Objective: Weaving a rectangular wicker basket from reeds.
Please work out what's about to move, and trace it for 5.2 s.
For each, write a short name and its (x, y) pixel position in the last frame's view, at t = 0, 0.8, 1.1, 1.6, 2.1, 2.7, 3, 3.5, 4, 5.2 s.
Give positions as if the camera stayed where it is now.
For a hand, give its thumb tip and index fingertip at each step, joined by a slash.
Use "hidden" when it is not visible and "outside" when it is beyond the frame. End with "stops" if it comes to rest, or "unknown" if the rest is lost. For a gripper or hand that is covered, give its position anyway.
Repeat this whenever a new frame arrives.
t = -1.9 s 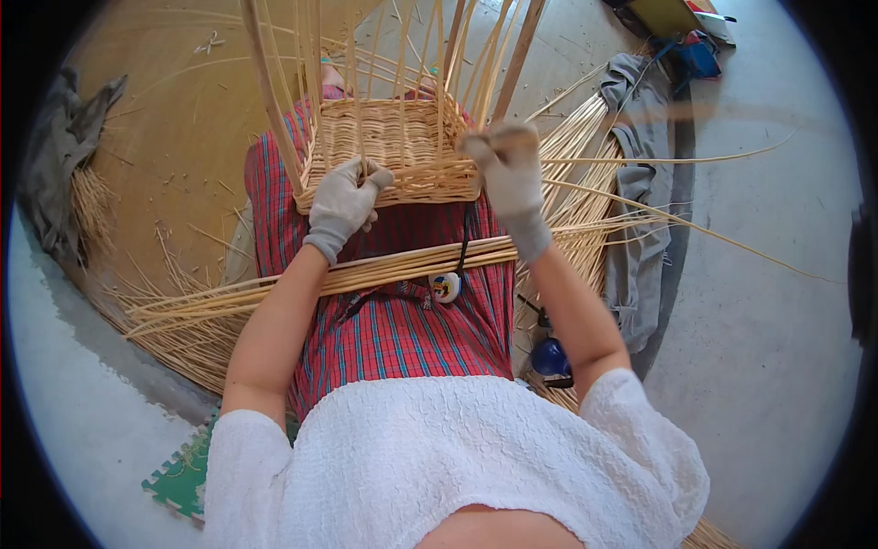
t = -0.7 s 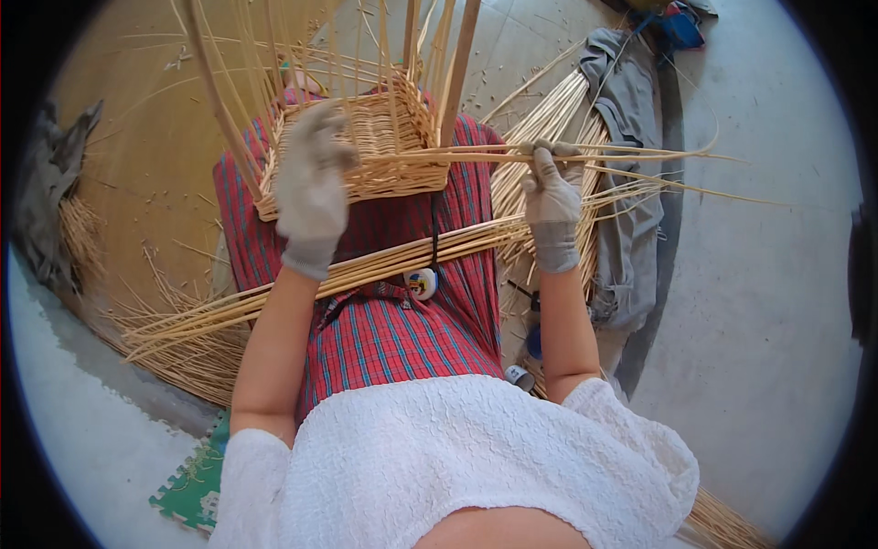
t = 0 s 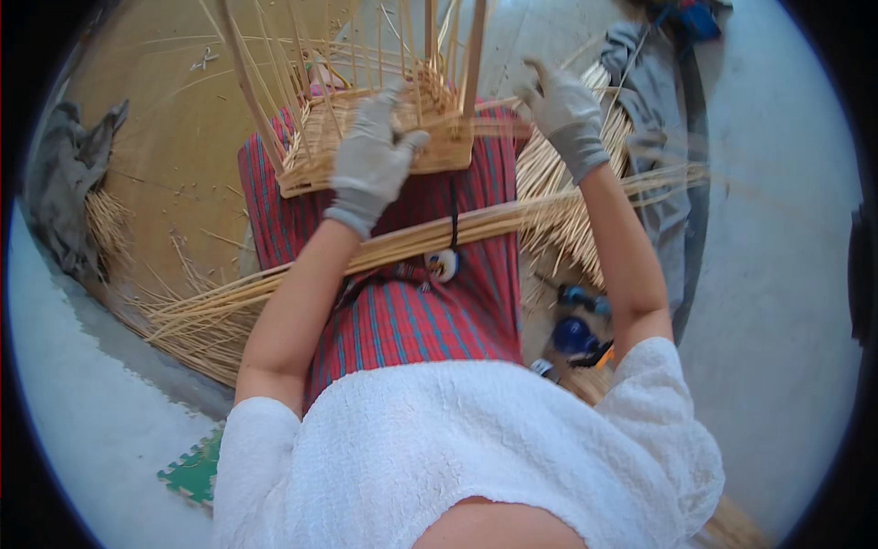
unfinished wicker basket: (377, 137) (381, 127) (375, 129) (389, 131) (388, 132) (400, 127) (404, 126) (383, 121) (389, 122) (393, 112)
left hand: (425, 134)/(403, 97) (391, 142)/(402, 102) (285, 167)/(260, 113) (303, 171)/(302, 124) (298, 183)/(321, 120) (308, 191)/(323, 143) (310, 180)/(326, 132) (302, 166)/(293, 107) (390, 162)/(418, 103) (292, 141)/(285, 111)
right hand: (511, 88)/(527, 65) (413, 140)/(422, 102) (387, 176)/(389, 105) (355, 168)/(372, 105) (366, 158)/(366, 102) (317, 82)/(304, 103) (332, 64)/(314, 76) (418, 148)/(434, 69) (427, 79)/(423, 56) (437, 137)/(428, 85)

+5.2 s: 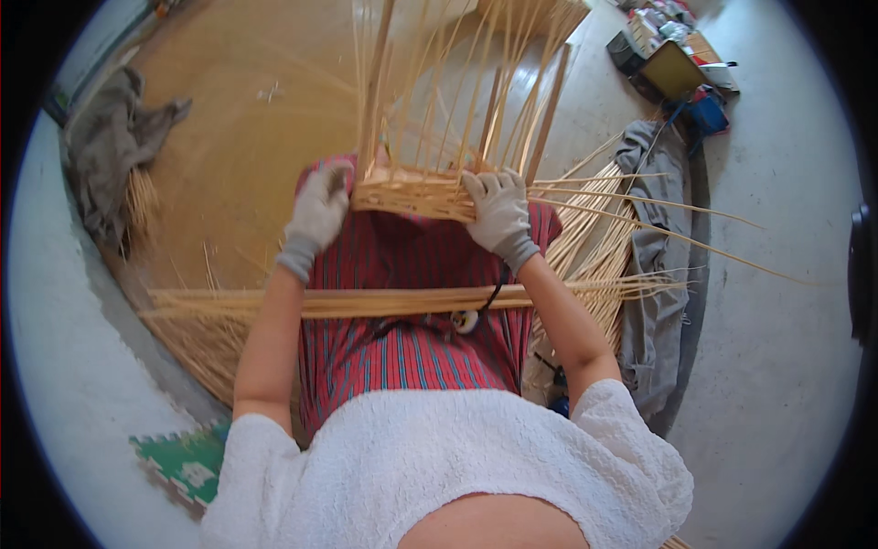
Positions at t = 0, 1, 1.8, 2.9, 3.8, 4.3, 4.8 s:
unfinished wicker basket: (432, 189) (396, 224) (422, 210) stops
small bundle of reeds: (412, 301) (412, 301) (412, 301) (375, 316) (367, 317) stops
long thin reed: hidden hidden hidden (374, 269) (356, 254) (348, 235) (377, 239)
left hand: (346, 195)/(345, 169) (454, 269)/(470, 241) (311, 171)/(346, 190) (284, 278)/(283, 265) (294, 273)/(292, 246) (256, 272)/(239, 239) (293, 254)/(299, 247)
right hand: (467, 216)/(466, 170) (464, 252)/(490, 200) (466, 260)/(490, 223) (422, 310)/(422, 295) (486, 259)/(482, 249) (472, 262)/(466, 244) (475, 270)/(467, 259)

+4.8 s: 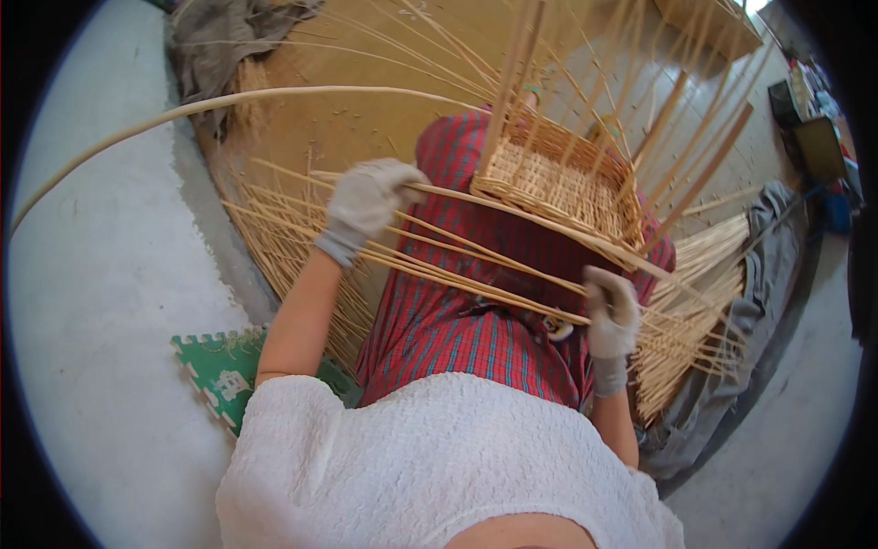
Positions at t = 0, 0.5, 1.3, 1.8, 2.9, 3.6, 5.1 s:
unfinished wicker basket: (562, 181) (562, 181) (562, 181) (562, 181) (562, 181) (562, 181) (543, 179)
small bundle of reeds: (466, 281) (466, 281) (567, 353) (518, 353) (502, 310) stops
long thin reed: (508, 210) (633, 276) (612, 350) (581, 332) (549, 248) (663, 310) (675, 238)
long thin reed: (514, 213) (647, 265) (723, 284) (660, 229) hidden hidden hidden
left hand: (411, 193)/(419, 188) (563, 291)/(570, 286) (557, 325)/(564, 317) (537, 317)/(541, 307) (492, 241)/(485, 236) (568, 293)/(559, 284) (612, 215)/(607, 212)
right hand: (594, 285)/(591, 270) (641, 267)/(632, 250) (712, 268)/(710, 275) (608, 246)/(613, 256) (670, 297)/(668, 285) (681, 304)/(678, 301) (690, 226)/(689, 223)

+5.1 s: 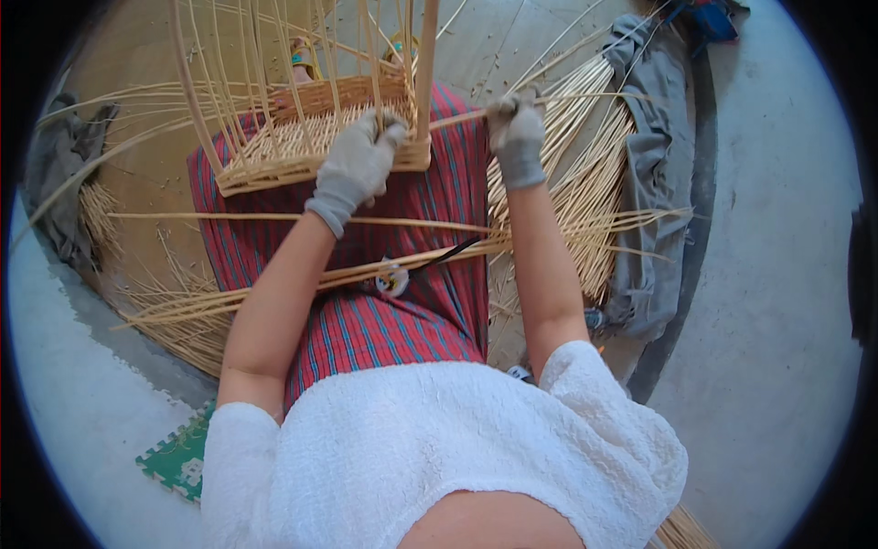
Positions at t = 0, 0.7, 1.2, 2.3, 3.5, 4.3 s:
long thin reed: (501, 110) (488, 108) (397, 163) outside hidden hidden
long thin reed: hidden hidden hidden hidden (265, 186) (513, 151)
left hand: (398, 127)/(396, 128) (406, 154)/(414, 91) (392, 153)/(403, 95) outside (209, 220)/(207, 207) (371, 165)/(356, 133)
right hand: (522, 90)/(520, 88) (543, 93)/(514, 81) (371, 196)/(375, 185) (388, 131)/(407, 116) (519, 152)/(522, 136) (539, 148)/(539, 142)

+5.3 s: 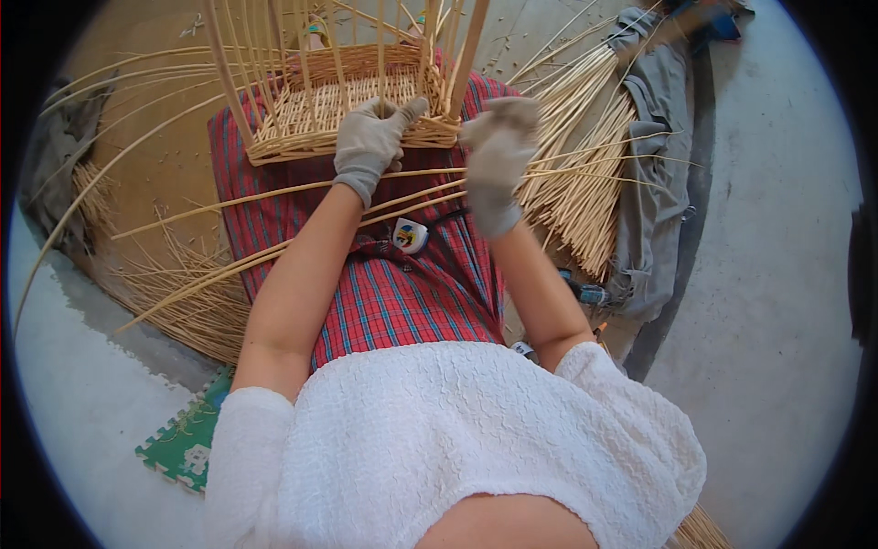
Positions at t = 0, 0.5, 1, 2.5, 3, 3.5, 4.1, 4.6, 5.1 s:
unfinished wicker basket: (354, 103) (352, 105) (352, 105) (355, 100) (356, 99) (356, 98) (351, 103) (360, 100) (367, 89)
small bundle of reeds: (398, 205) (398, 205) (356, 230) (376, 191) stops
long thin reed: (528, 107) (548, 102) (548, 102) (548, 102) (548, 102) (548, 102) (608, 88) (527, 47) hidden
long thin reed: hidden hidden (352, 232) (580, 155) (587, 107) (580, 137) (617, 114) (635, 108) (635, 108)
left hand: (424, 103)/(402, 123) (334, 178)/(333, 156) (302, 217)/(302, 200) (306, 154)/(311, 129) (378, 122)/(379, 122) (378, 107)/(378, 114) (430, 102)/(429, 102) (444, 99)/(435, 116) (353, 123)/(342, 71)
right hand: (522, 111)/(500, 103) (402, 220)/(397, 193) (408, 226)/(405, 212) (565, 142)/(572, 139) (528, 101)/(539, 93) (527, 134)/(510, 112) (551, 102)/(559, 103) (504, 57)/(501, 48) (380, 125)/(419, 53)

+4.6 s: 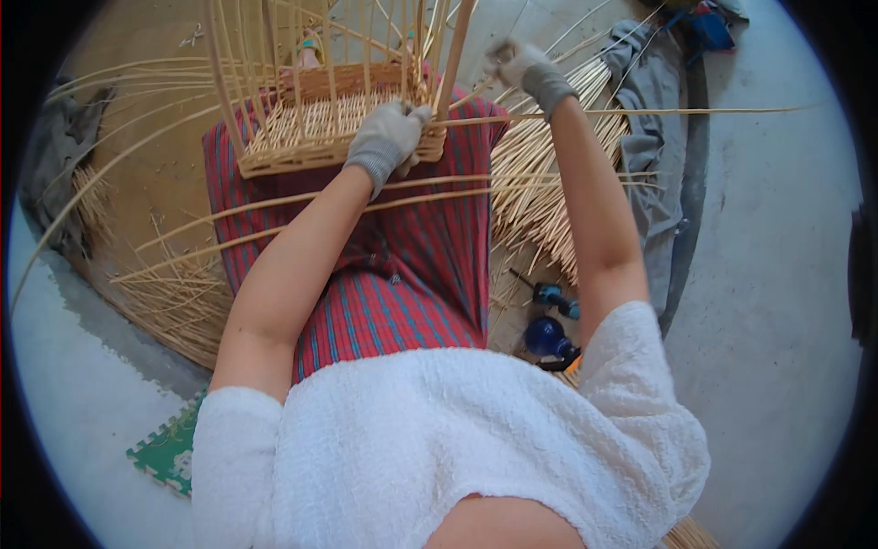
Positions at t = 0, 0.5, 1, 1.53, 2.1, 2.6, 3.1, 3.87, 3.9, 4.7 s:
unfinished wicker basket: (343, 121) (348, 110) (346, 87) (348, 117) (350, 117) (347, 119) (347, 119) (347, 119) (347, 119) (338, 119)
small white tape measure: hidden hidden hidden hidden hidden (372, 180) outside outside outside (449, 262)
long thin reed: (597, 113) (597, 113) (597, 113) (597, 113) (597, 113) (597, 113) (597, 113) (597, 113) (597, 113) (491, 123)
left hand: (423, 117)/(415, 134) (334, 144)/(323, 94) (335, 98)/(322, 62) (318, 175)/(331, 130) (320, 168)/(333, 137) (333, 160)/(350, 156) outside outside outside (429, 157)/(421, 90)
right hand: (481, 72)/(478, 64) (361, 145)/(395, 74) (358, 98)/(389, 50) (320, 157)/(317, 139) (307, 195)/(310, 177) (342, 199)/(372, 164) outside outside outside (491, 121)/(494, 124)

